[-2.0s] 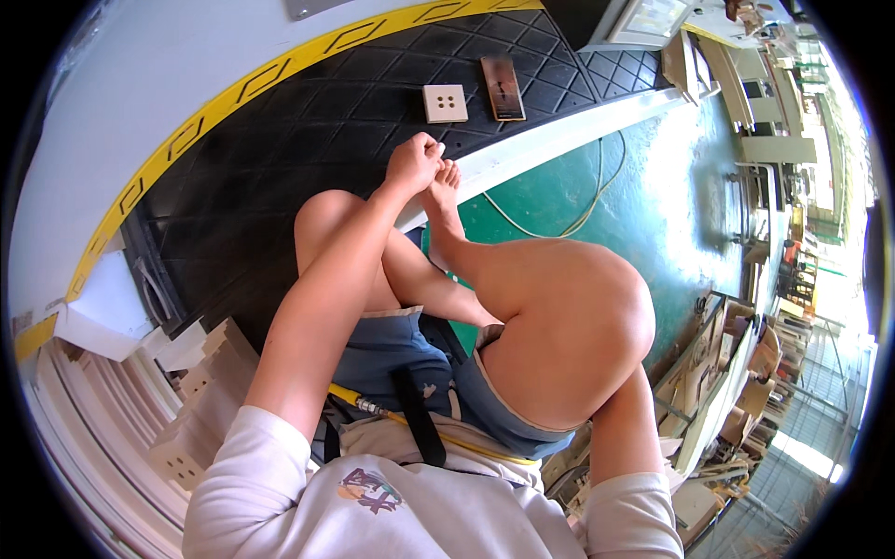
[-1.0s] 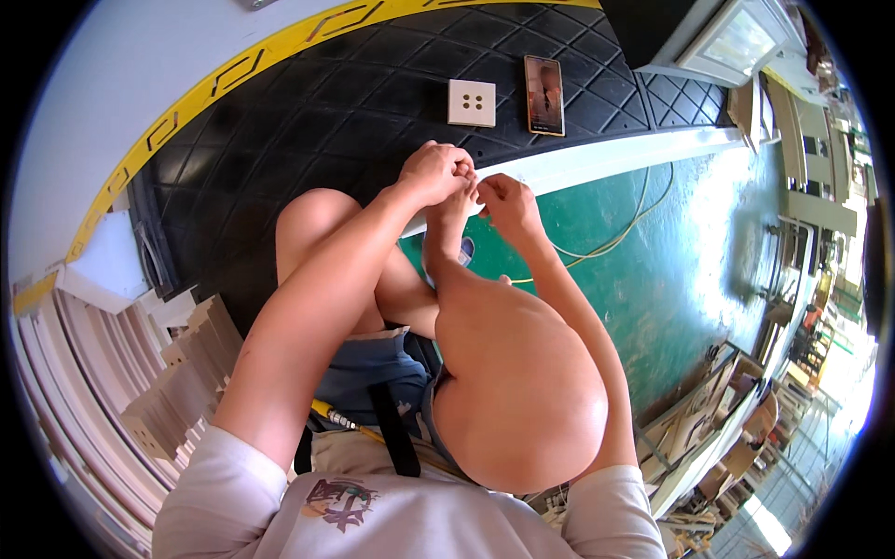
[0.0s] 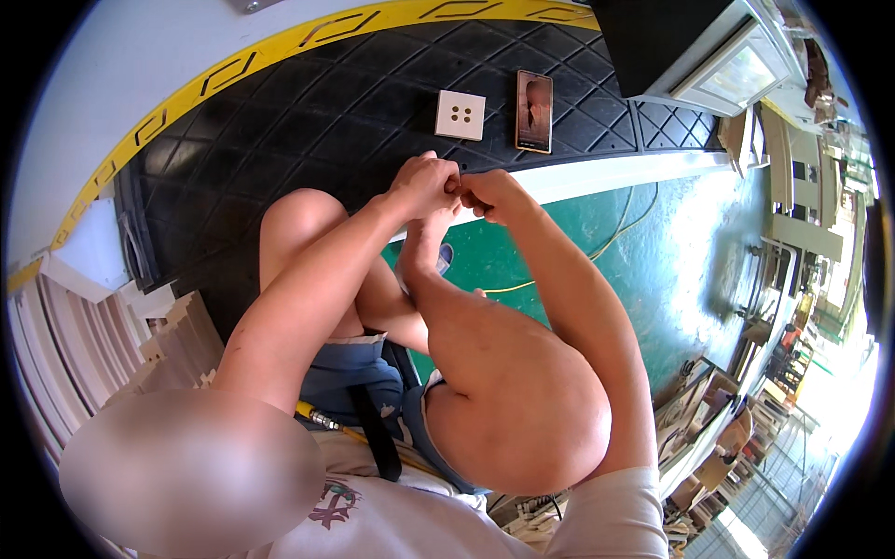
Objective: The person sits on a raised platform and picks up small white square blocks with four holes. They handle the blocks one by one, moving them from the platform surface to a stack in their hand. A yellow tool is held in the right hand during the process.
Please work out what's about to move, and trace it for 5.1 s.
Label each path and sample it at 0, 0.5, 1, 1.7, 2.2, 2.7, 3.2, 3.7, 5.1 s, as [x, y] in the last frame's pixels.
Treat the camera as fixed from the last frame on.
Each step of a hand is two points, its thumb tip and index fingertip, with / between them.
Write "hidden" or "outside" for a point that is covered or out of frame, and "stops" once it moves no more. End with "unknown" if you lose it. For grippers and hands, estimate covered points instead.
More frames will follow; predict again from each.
right hand: [451, 185]/[466, 200] [442, 184]/[470, 206] [451, 188]/[469, 204] [454, 198]/[464, 208] [473, 205]/[479, 219] [530, 289]/[535, 292] [458, 196]/[451, 205] [450, 190]/[454, 204] [545, 160]/[549, 137]

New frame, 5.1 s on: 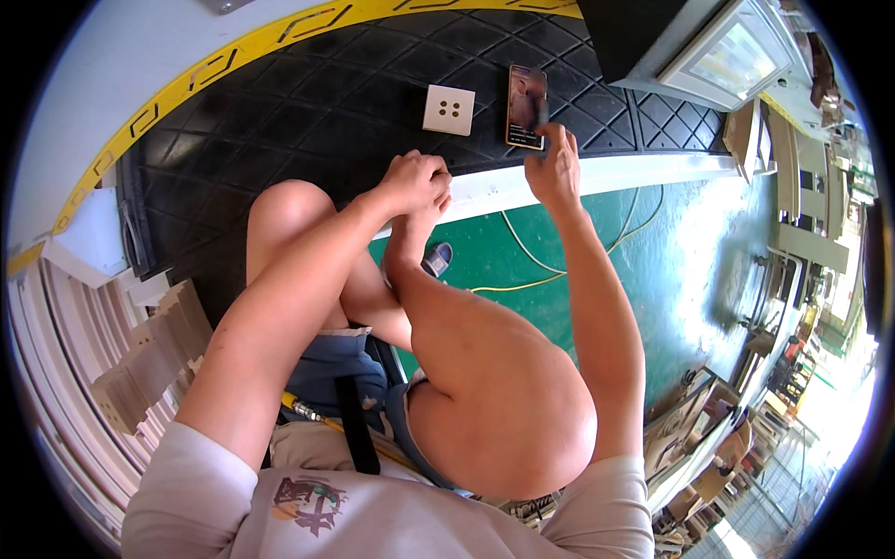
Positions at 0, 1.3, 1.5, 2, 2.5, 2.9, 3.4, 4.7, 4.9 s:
left hand: [447, 179]/[439, 179] [446, 182]/[442, 181] [445, 178]/[443, 180] [445, 178]/[442, 180] [437, 173]/[441, 172] [439, 195]/[439, 182] stops
right hand: [536, 155]/[541, 132] [535, 146]/[540, 116] [536, 145]/[541, 116] [540, 150]/[547, 136] [442, 202]/[440, 185] [454, 195]/[446, 189] [448, 192]/[450, 203] [444, 192]/[457, 205] [440, 191]/[453, 207]

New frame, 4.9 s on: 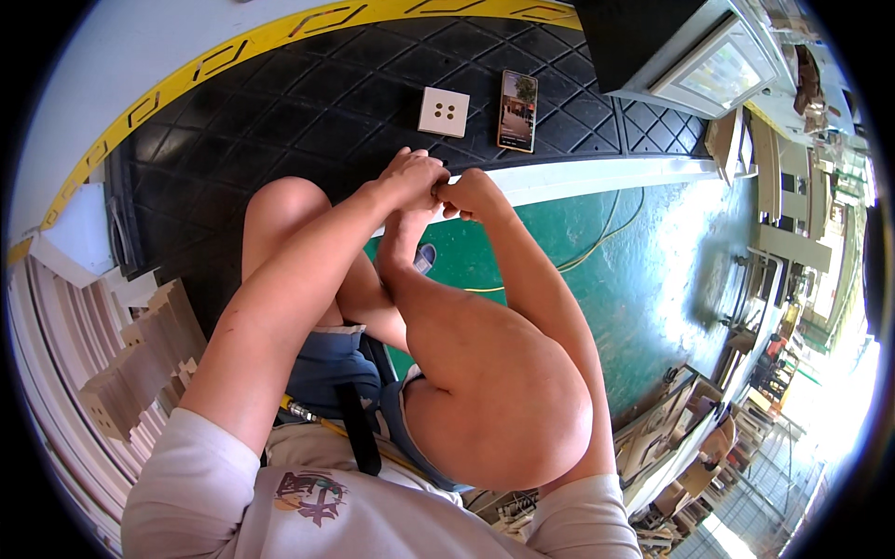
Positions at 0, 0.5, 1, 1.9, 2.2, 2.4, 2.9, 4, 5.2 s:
left hand: [438, 198]/[437, 189] [437, 195]/[435, 189] [437, 200]/[438, 192] [440, 200]/[437, 194] [451, 193]/[440, 191] [449, 184]/[442, 179] [454, 178]/[448, 173] [459, 166]/[444, 169] [451, 151]/[447, 158]
right hand: [434, 192]/[446, 208] [432, 192]/[452, 209] [433, 192]/[447, 211] [459, 223]/[466, 221] [483, 276]/[492, 279] [494, 291]/[502, 295] [515, 290]/[523, 296] [450, 184]/[445, 180] [456, 187]/[448, 182]

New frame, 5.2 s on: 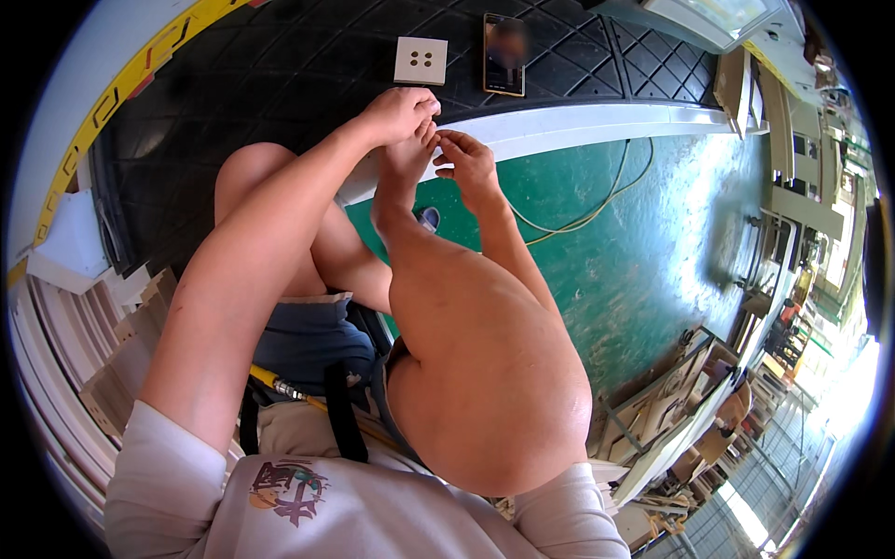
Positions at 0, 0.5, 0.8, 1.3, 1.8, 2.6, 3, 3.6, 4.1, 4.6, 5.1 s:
left hand: [432, 102]/[430, 110] [436, 117]/[432, 117] [433, 135]/[434, 126] [430, 143]/[431, 133] [427, 138]/[427, 135] [431, 138]/[432, 133] [430, 139]/[431, 134] [426, 144]/[432, 134] stops
right hand: [442, 140]/[434, 136] [440, 140]/[434, 136] [443, 140]/[435, 137] [444, 141]/[435, 138] [441, 144]/[434, 139] [443, 143]/[441, 142] [444, 142]/[439, 146] [437, 140]/[443, 156] [433, 141]/[445, 158] [429, 146]/[440, 144] [440, 147]/[441, 155]

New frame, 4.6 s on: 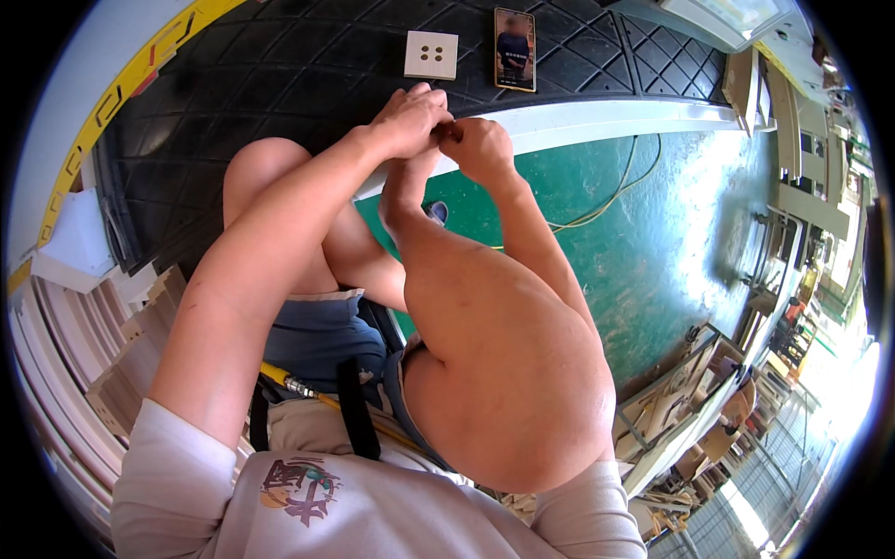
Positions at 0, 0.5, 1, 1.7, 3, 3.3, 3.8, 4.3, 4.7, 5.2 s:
right hand: [440, 141]/[450, 139] [451, 141]/[452, 149] [448, 140]/[451, 147] [448, 142]/[451, 146] [447, 140]/[449, 144] [438, 140]/[446, 137] [455, 140]/[453, 147] stops

